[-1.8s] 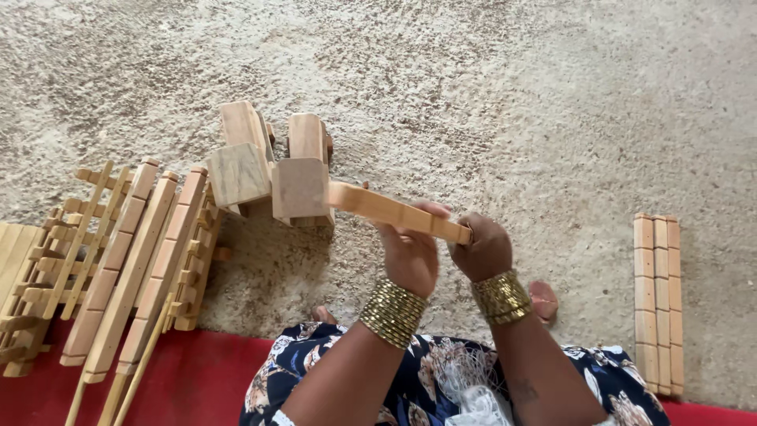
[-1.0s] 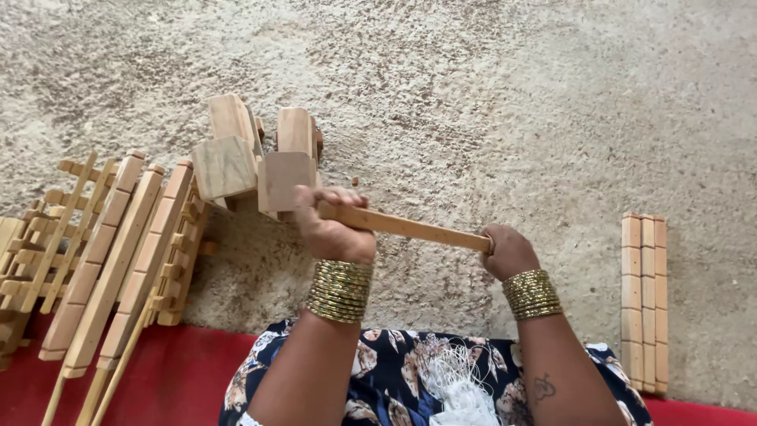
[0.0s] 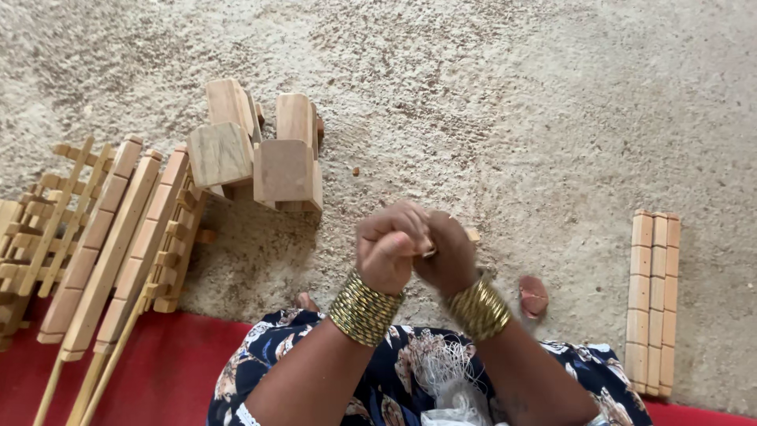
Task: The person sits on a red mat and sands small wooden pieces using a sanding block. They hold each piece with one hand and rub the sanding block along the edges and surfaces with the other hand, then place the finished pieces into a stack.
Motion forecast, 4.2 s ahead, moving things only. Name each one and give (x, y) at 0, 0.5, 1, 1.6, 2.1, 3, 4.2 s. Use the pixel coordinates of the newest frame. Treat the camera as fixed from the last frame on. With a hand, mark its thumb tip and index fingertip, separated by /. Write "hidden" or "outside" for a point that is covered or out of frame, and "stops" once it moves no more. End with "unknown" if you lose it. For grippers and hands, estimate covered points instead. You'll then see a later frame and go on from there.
grooved wooden stick: (426, 246) (406, 218) (409, 230) (410, 240) (511, 145) (524, 221) (531, 234)
left hand: (407, 234)/(412, 246) (323, 173)/(342, 182) (350, 191)/(360, 200) (365, 204)/(391, 234) (447, 186)/(456, 214) (488, 278)/(470, 266) (491, 275)/(490, 285)
right hand: (404, 236)/(415, 230) (454, 226)/(456, 216) (410, 227)/(419, 230) (392, 235)/(398, 219) (461, 209)/(468, 208) (517, 206)/(517, 205) (561, 183)/(565, 189)

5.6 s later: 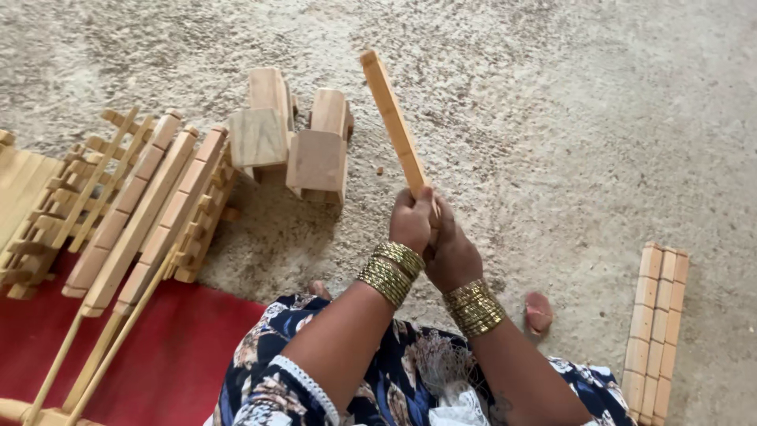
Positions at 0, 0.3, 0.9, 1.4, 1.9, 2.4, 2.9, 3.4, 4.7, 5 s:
grooved wooden stick: (401, 140) (398, 147) (433, 169) (507, 266) (498, 261) (473, 239) (540, 229) (482, 145) (629, 318) (618, 304)
small piece of sandpaper: hidden hidden hidden hidden hidden (496, 210) hidden hidden (602, 382) (597, 369)
left hand: (423, 185)/(430, 193) (390, 164)/(420, 173) (420, 182)/(430, 189) (497, 275)/(500, 276) (497, 268)/(500, 275) (466, 237)/(475, 261) (489, 269)/(498, 273) (471, 239)/(479, 245) (583, 359)/(552, 335) (587, 361)/(548, 334)
right hand: (425, 238)/(444, 201) (420, 267)/(423, 261) (472, 208)/(454, 211) (565, 192)/(541, 190) (533, 203)/(526, 201) (474, 203)/(496, 191) (539, 209)/(544, 209) (460, 232)/(492, 201) (602, 367)/(615, 370) (590, 354)/(607, 348)

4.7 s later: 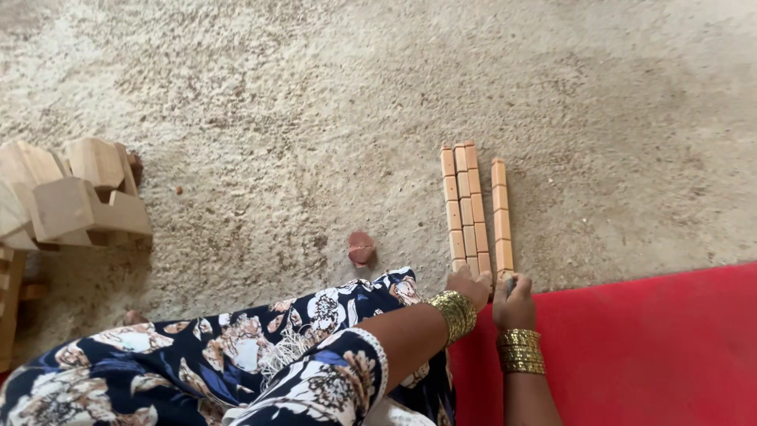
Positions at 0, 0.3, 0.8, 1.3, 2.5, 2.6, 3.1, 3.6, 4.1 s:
grooved wooden stick: (502, 221) (488, 211) (481, 203) (461, 212) stops
grooved wooden stick: outside outside outside outside outside outside (12, 300) outside outside
small piece of sandpaper: (509, 285) (499, 277) (508, 282) hidden (141, 351) (153, 344) (151, 332) (131, 338) hidden
left hand: (486, 273)/(461, 266) (491, 274)/(460, 267) (499, 261)/(473, 258) (496, 230)/(500, 222) (75, 367)/(75, 362) (83, 360)/(80, 354) (126, 335)/(108, 336) (131, 367)/(147, 366) (131, 331)/(143, 317)
right hand: (502, 273)/(516, 270) (488, 267)/(502, 255) (525, 261)/(526, 258) (539, 241)/(542, 240) (107, 331)/(105, 328) (131, 327)/(126, 321) (148, 340)/(141, 329) (136, 338)/(117, 319) (135, 278)/(110, 292)

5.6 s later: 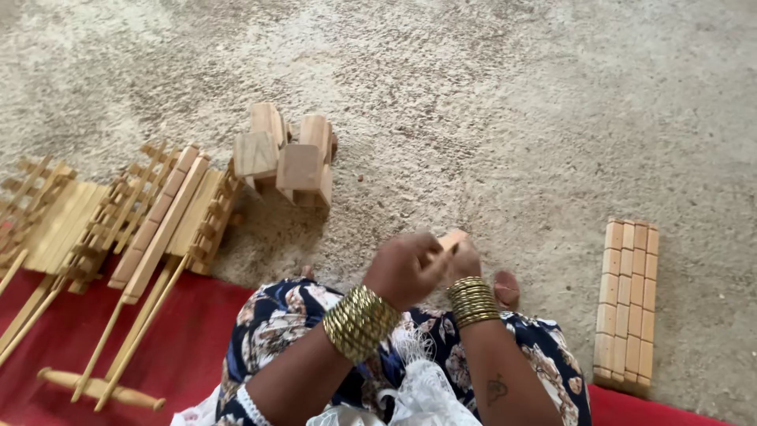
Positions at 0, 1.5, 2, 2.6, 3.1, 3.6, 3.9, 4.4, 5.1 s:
grooved wooden stick: (445, 245) (418, 243) (419, 222) (417, 225) (402, 228) (416, 224) (405, 217) (420, 225) (418, 236)
left hand: (449, 257)/(442, 256) (399, 219)/(409, 230) (380, 176)/(396, 188) (368, 179)/(372, 175) (386, 215)/(386, 212) (394, 193)/(401, 204) (387, 187)/(391, 187) (385, 214)/(387, 216) (356, 219)/(395, 230)
right hand: (458, 228)/(439, 232) (436, 249)/(418, 242) (459, 215)/(444, 230) (459, 220)/(453, 249) (418, 212)/(412, 233) (440, 221)/(430, 232) (418, 213)/(413, 227) (432, 216)/(423, 231) (458, 209)/(435, 215)

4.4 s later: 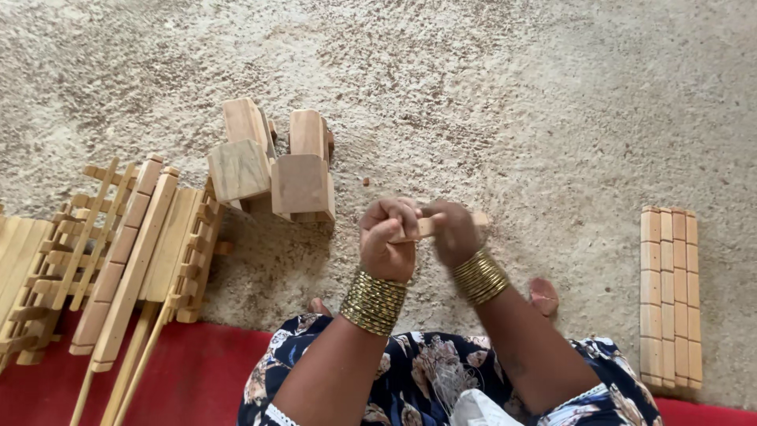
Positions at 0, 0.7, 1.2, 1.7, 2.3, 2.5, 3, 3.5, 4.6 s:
grooved wooden stick: (431, 226) (429, 238) (443, 226) (405, 230) (438, 234) (438, 239) (453, 251) (444, 247) (428, 237)
left hand: (392, 219)/(395, 221) (361, 230)/(407, 237) (413, 214)/(430, 221) (385, 212)/(398, 217) (407, 221)/(417, 226) (410, 223)/(420, 230) (408, 242)/(416, 248) (380, 248)/(395, 249) (392, 228)/(412, 228)
right hand: (442, 212)/(428, 226) (466, 201)/(439, 205) (463, 197)/(440, 211) (439, 213)/(413, 224) (475, 195)/(455, 217) (459, 202)/(447, 227) (512, 224)/(499, 241) (469, 225)/(453, 239) (448, 230)/(419, 232)

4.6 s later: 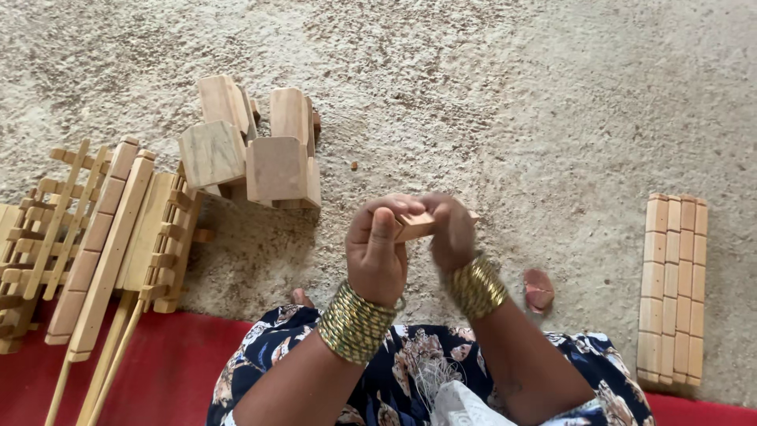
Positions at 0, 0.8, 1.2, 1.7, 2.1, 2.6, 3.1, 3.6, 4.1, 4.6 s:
grooved wooden stick: (422, 224) (409, 212) (403, 201) (404, 199) (395, 196) (408, 204) (399, 199) (398, 200) (407, 210) (409, 210)
small piece of sandpaper: hidden hidden (459, 206) (441, 217) (437, 234) (435, 227) (427, 229) (451, 222) (441, 226) (434, 228)
left hand: (381, 215)/(404, 214) (363, 203)/(372, 200) (342, 177)/(356, 181) (352, 178)/(362, 176) (336, 172)/(346, 174) (381, 191)/(393, 189) (358, 176)/(364, 172) (351, 171)/(344, 164) (382, 202)/(373, 191) (390, 202)/(386, 197)
right hand: (444, 216)/(415, 217) (427, 201)/(416, 196) (465, 175)/(465, 174) (434, 193)/(435, 189) (429, 209)/(429, 208) (433, 197)/(435, 191) (426, 202)/(428, 197) (444, 196)/(444, 197) (435, 199)/(434, 199) (431, 198)/(431, 198)

